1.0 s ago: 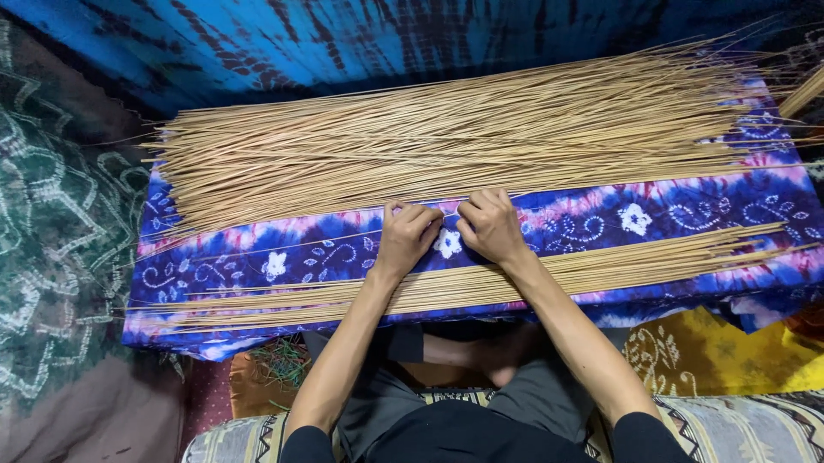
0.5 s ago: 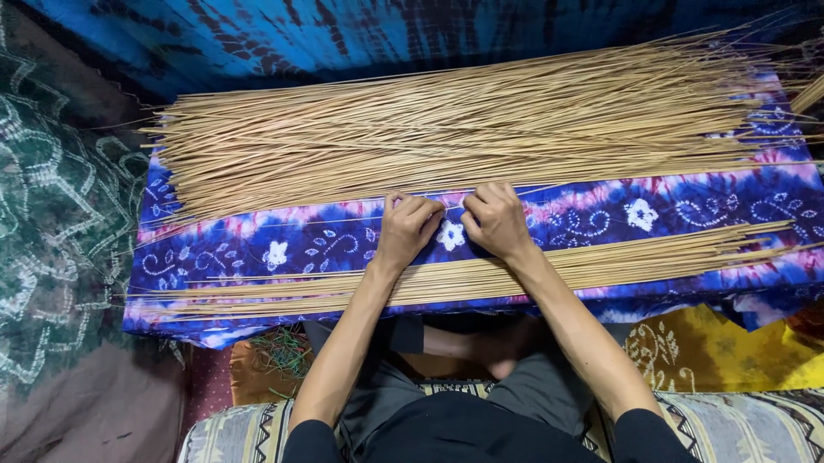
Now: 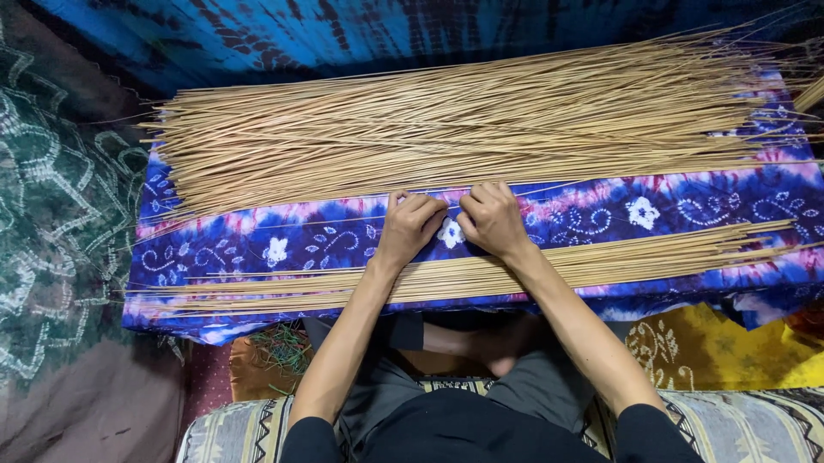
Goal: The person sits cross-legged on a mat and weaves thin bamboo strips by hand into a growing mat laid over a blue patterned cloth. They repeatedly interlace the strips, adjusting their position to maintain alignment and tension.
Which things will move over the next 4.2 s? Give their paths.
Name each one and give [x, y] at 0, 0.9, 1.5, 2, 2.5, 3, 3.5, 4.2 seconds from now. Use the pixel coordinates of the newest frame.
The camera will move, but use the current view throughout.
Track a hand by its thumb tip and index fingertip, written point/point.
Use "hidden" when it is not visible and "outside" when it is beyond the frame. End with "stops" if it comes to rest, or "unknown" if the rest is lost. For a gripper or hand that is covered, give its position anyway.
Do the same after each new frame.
thin bamboo strip: [489, 199] [489, 187] [485, 189] [488, 185] [490, 193] [490, 207] [487, 247] [485, 241]
left hand: [443, 211]/[447, 208] [423, 206]/[425, 203] [424, 210]/[429, 204] [407, 213]/[410, 210] [310, 229]/[312, 227] [248, 237]/[248, 234] [293, 237]/[286, 227] [457, 251]/[464, 233]
right hand: [464, 209]/[469, 213] [482, 200]/[485, 203] [474, 202]/[477, 206] [473, 199]/[479, 206] [481, 196]/[486, 204] [547, 202]/[550, 206] [549, 231]/[545, 231] [500, 238]/[500, 239]

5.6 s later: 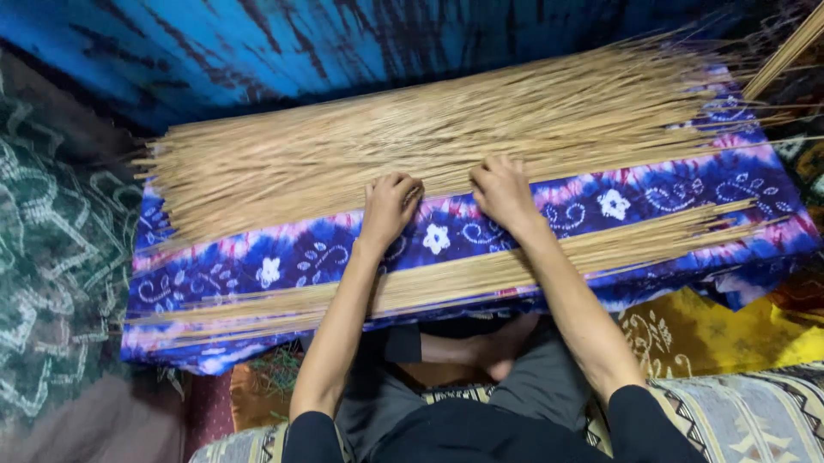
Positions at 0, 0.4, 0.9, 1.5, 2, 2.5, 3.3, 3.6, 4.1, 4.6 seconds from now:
left hand: [419, 198]/[421, 188] [420, 196]/[420, 192] [417, 194]/[423, 189] [348, 199]/[351, 191] [417, 191]/[417, 188] [435, 198]/[437, 193] stops
right hand: [475, 189]/[474, 180] [466, 186]/[469, 183] [454, 186]/[458, 185] [455, 183]/[460, 183] [451, 187]/[456, 186] [473, 171]/[462, 168] [467, 178]/[457, 172] [457, 186]/[451, 178] [450, 192]/[446, 187] [458, 188]/[455, 184]

